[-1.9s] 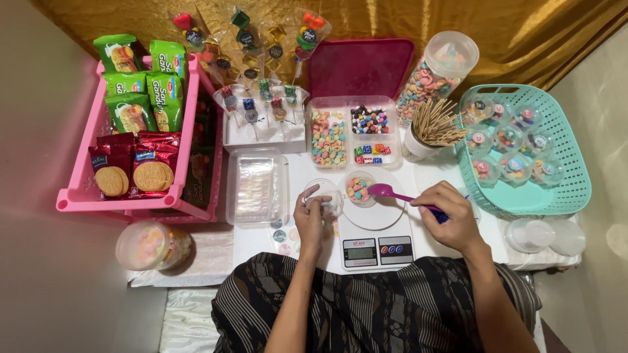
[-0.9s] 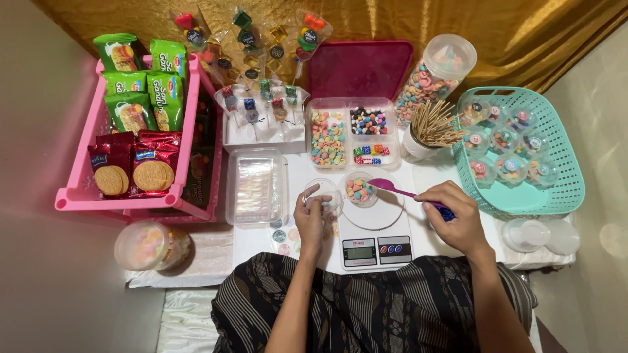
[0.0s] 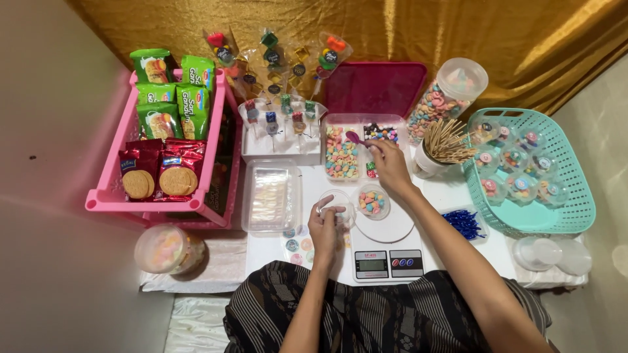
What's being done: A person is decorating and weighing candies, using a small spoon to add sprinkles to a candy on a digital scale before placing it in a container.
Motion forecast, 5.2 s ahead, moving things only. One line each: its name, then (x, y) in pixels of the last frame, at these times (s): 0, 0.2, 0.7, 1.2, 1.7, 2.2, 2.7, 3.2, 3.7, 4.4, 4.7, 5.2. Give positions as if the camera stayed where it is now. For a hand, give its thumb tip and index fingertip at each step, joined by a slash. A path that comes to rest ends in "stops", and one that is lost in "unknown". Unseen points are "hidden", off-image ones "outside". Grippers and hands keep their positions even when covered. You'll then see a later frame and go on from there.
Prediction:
purple plastic spoon: (367, 145) (368, 145) (370, 146) (388, 156) (414, 201) (408, 202) (414, 202) (410, 208) (414, 214) (405, 205) stops
right hand: (372, 147)/(363, 143) (384, 145)/(374, 142) (391, 146)/(383, 141) (417, 159)/(408, 153) (445, 208)/(436, 200) (434, 214)/(425, 206) (440, 214)/(431, 208) (435, 219)/(425, 215) (438, 224)/(428, 223) (427, 216)/(416, 213) (433, 215)/(422, 212) (434, 217)/(423, 213)

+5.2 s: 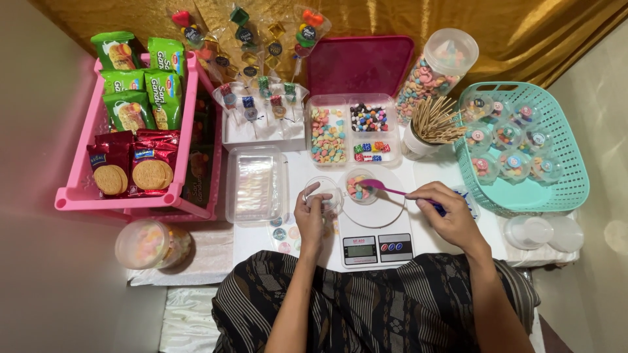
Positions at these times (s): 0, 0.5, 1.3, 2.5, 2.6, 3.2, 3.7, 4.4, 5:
purple plastic spoon: (394, 191) (389, 158) (356, 136) (351, 136) (351, 135) (350, 130) (352, 132) (380, 147) (398, 181)
right hand: (419, 201)/(408, 198) (415, 165)/(404, 159) (374, 135)/(363, 132) (354, 139)/(347, 137) (357, 137)/(349, 134) (360, 131)/(351, 128) (372, 131)/(364, 128) (413, 147)/(401, 143) (427, 183)/(415, 179)

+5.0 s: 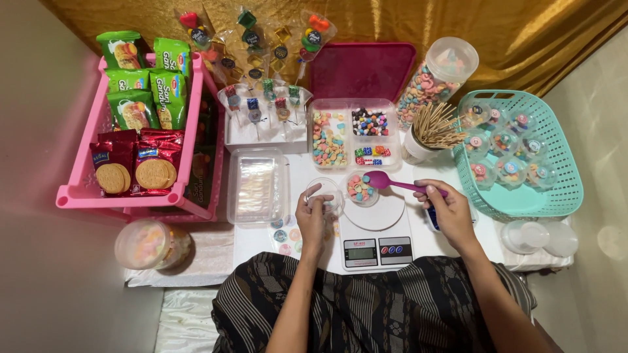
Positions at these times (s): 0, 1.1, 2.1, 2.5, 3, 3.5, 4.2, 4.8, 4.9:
purple plastic spoon: (399, 184) (358, 153) (350, 148) stops
small clear cup of candies: (362, 190) (362, 190) (377, 205) (385, 211) (393, 215) (389, 212) (398, 219) (399, 212) (398, 212)
small clear round lid: (325, 198) (326, 197) (337, 204) (351, 209) (393, 211) (389, 210) (400, 216) (401, 210) (400, 210)
left hand: (322, 198)/(320, 186) (322, 198)/(321, 185) (334, 203)/(335, 191) (350, 207)/(350, 193) (399, 231)/(390, 205) (401, 233)/(387, 205) (411, 243)/(401, 208) (390, 215)/(385, 204) (388, 215)/(385, 204)
right hand: (429, 187)/(417, 183) (371, 163)/(362, 154) (382, 229)/(397, 192) (382, 228)/(398, 197) (397, 229)/(406, 198) (403, 211)/(401, 202) (412, 205)/(402, 201) (413, 210)/(409, 196) (412, 211)/(409, 196)

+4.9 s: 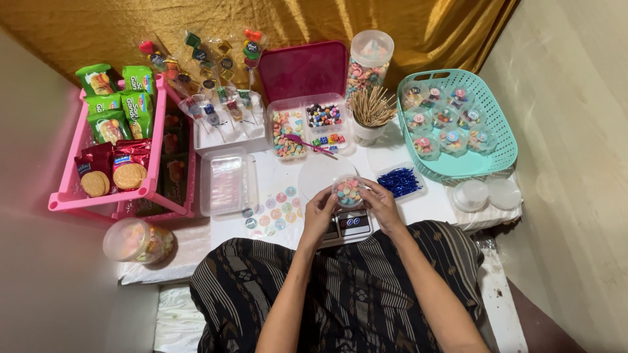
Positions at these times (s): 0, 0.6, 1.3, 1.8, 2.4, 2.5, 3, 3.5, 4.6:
small clear cup of candies: (349, 192) (350, 193) (348, 191) (353, 197) (341, 190) (341, 191) (341, 188) (337, 188) (332, 186)
small clear round lid: (349, 189) (350, 190) (348, 188) (353, 195) (341, 188) (341, 189) (341, 185) (337, 185) (332, 183)
left hand: (336, 194)/(336, 186) (338, 192)/(335, 186) (336, 192)/(334, 186) (345, 197)/(341, 189) (329, 190)/(327, 187) (327, 189)/(326, 186) (319, 189)/(316, 184) (261, 206)/(259, 198) (198, 216)/(200, 207)
right hand: (360, 189)/(358, 177) (364, 184)/(358, 178) (362, 186)/(355, 178) (364, 183)/(356, 180) (345, 205)/(352, 177) (342, 206)/(351, 177) (345, 196)/(355, 174) (343, 200)/(353, 178) (251, 229)/(249, 217)

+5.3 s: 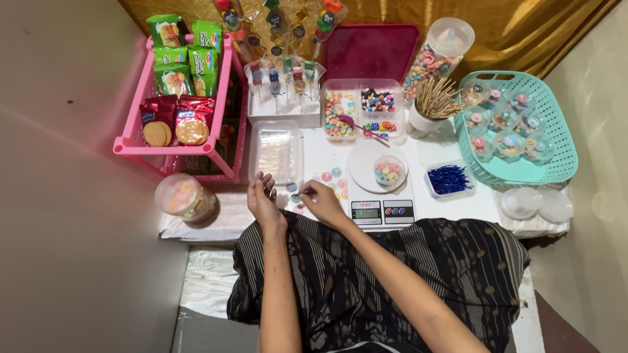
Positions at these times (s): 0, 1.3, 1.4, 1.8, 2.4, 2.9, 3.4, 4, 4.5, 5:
small clear cup of candies: (389, 173) (393, 173) (393, 172) (394, 173) (394, 174) (392, 174) (395, 173) (518, 139) (547, 166) (537, 168)
small clear round lid: (390, 170) (394, 169) (394, 169) (395, 169) (395, 171) (393, 172) (396, 172) (520, 137) (549, 164) (540, 166)
round light blue sticker: (301, 192) (396, 169) (396, 169) (397, 169) (397, 170) (396, 171) (398, 170) (524, 136) (552, 164) (543, 165)
left hand: (258, 180)/(259, 172) (392, 196)/(396, 178) (391, 196)/(396, 177) (391, 194)/(397, 176) (389, 193)/(395, 176) (395, 187)/(389, 159) (400, 187)/(392, 168) (408, 194)/(395, 166) (405, 198)/(394, 170) (403, 199)/(394, 170)
right hand: (301, 198)/(299, 193) (400, 167)/(399, 164) (399, 167)/(399, 164) (407, 167)/(396, 165) (411, 173)/(407, 163) (405, 176)/(408, 163) (404, 176)/(406, 165) (535, 149)/(543, 137) (573, 168)/(569, 164) (558, 167)/(556, 164)

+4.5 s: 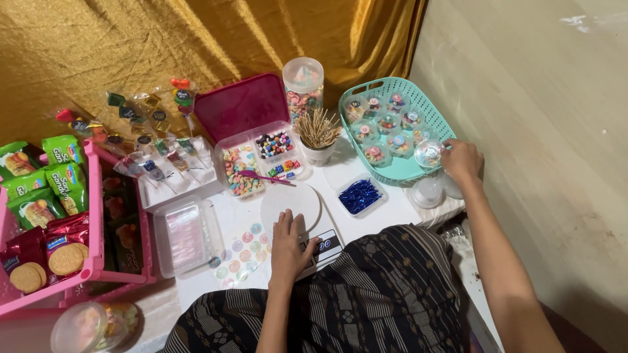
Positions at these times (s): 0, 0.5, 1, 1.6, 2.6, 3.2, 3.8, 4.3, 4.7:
right hand: (446, 150)/(443, 147) (436, 153)/(435, 151) (415, 161)/(431, 144) (411, 159)/(425, 144) (414, 157)/(429, 145) (412, 160)/(425, 142) (417, 200)/(438, 180) (419, 200)/(438, 181) (422, 200)/(444, 178)

